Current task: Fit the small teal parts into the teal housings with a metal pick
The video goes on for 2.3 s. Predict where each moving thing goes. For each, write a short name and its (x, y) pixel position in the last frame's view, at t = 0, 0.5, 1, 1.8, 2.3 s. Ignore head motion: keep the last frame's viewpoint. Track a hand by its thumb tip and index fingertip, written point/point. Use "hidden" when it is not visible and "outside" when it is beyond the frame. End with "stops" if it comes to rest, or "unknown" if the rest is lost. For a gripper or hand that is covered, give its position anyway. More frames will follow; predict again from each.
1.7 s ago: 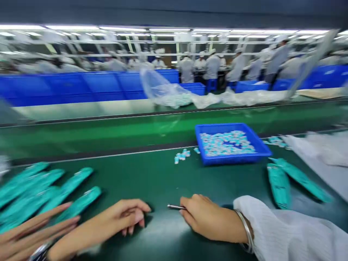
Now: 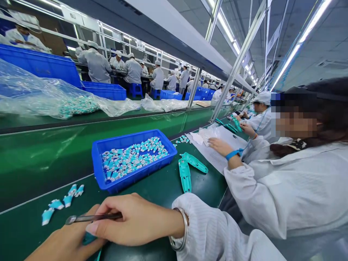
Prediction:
metal pick: (95, 217) (102, 209) (125, 201) (115, 223) (109, 212)
teal plastic housing: hidden hidden (118, 242) (125, 250) (126, 250)
right hand: (79, 243)/(95, 230) (82, 234)/(88, 223) (124, 194)/(138, 211) (118, 195)/(138, 222) (116, 182)/(124, 216)

